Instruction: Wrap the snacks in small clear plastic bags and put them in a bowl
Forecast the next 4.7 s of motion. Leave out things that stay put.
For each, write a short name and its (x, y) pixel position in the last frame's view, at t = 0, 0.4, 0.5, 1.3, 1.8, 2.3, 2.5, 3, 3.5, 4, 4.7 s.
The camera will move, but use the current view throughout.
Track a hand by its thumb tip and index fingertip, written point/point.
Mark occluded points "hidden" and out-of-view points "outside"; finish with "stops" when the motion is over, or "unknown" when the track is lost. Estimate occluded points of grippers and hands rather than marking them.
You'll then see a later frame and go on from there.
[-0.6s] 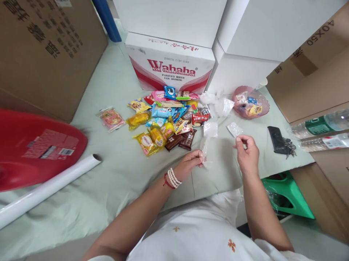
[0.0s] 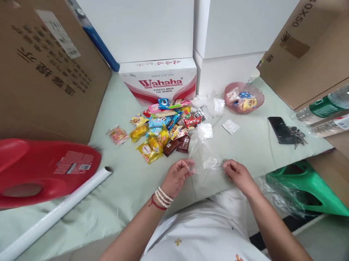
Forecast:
clear plastic bag: (205, 154) (200, 168) (201, 168) (193, 179) (185, 177) (198, 170) (199, 170) (199, 176) (196, 171) (194, 164) (191, 166)
red and white snack packet: (192, 121) (192, 121) (192, 121) (192, 121) (192, 121) (192, 121) (191, 122) (198, 151) (194, 165) (194, 165) (193, 168)
left hand: (192, 165)/(186, 170) (198, 169)/(193, 162) (199, 166)/(194, 161) (168, 169)/(177, 163) (166, 183)/(171, 175) (171, 178)/(168, 164) (180, 181)/(188, 171) (186, 179)/(182, 161) (182, 214)/(189, 194) (171, 164)/(170, 173) (173, 161)/(175, 157)
right hand: (223, 164)/(225, 169) (205, 169)/(205, 168) (206, 168)/(205, 171) (206, 159)/(206, 162) (202, 162)/(199, 159) (214, 133)/(211, 128) (197, 120)/(193, 115) (208, 155)/(205, 154) (221, 193)/(213, 182) (214, 153)/(214, 156) (196, 161)/(188, 163)

